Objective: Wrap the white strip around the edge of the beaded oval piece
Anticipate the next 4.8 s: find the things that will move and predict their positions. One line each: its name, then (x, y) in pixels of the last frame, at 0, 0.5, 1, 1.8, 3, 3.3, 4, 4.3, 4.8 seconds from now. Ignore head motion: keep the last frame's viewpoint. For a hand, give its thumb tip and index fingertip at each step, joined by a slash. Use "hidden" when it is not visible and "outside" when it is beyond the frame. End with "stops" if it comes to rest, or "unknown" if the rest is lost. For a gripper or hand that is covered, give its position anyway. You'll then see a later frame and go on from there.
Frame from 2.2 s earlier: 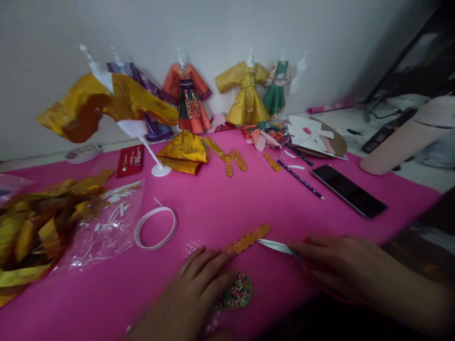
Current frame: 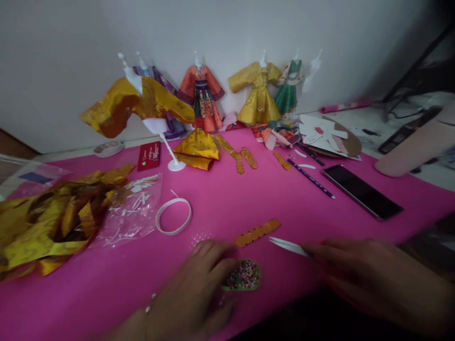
scissors with red handles: (304, 252) (299, 267) (293, 285) (273, 292) stops
left hand: (225, 294)/(246, 268) (231, 291)/(250, 288) (225, 285)/(242, 288) (230, 293)/(240, 278) (230, 291)/(241, 279) (232, 289)/(243, 285) (233, 285)/(247, 284) (233, 284)/(247, 285) (232, 286)/(241, 286)

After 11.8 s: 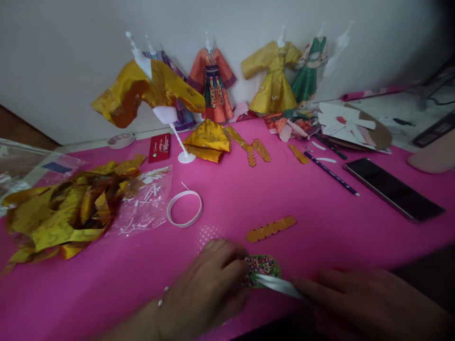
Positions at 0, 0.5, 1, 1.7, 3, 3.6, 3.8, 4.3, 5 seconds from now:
left hand: (247, 284)/(259, 277) (243, 284)/(260, 278) (245, 284)/(263, 278) (245, 284)/(261, 280) (243, 283)/(263, 279) (244, 281)/(263, 277) (241, 279)/(258, 275) stops
right hand: (327, 302)/(291, 290) (326, 305)/(291, 292) (324, 304)/(289, 289) (324, 304)/(292, 292) (324, 302)/(292, 293) (323, 301)/(291, 291) (322, 301)/(290, 291) (319, 302)/(286, 286) (318, 305)/(286, 289)

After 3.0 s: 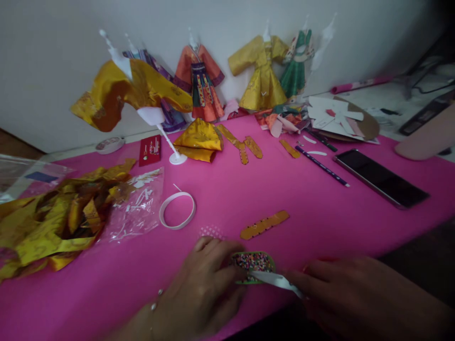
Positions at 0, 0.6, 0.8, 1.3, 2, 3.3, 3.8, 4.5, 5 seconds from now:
left hand: (237, 281)/(257, 275) (238, 280)/(256, 274) (235, 278)/(252, 272) (234, 276)/(252, 272) (232, 275)/(252, 270) (228, 272)/(245, 268) (236, 267)/(250, 269) (238, 268)/(248, 277) (238, 265)/(247, 277)

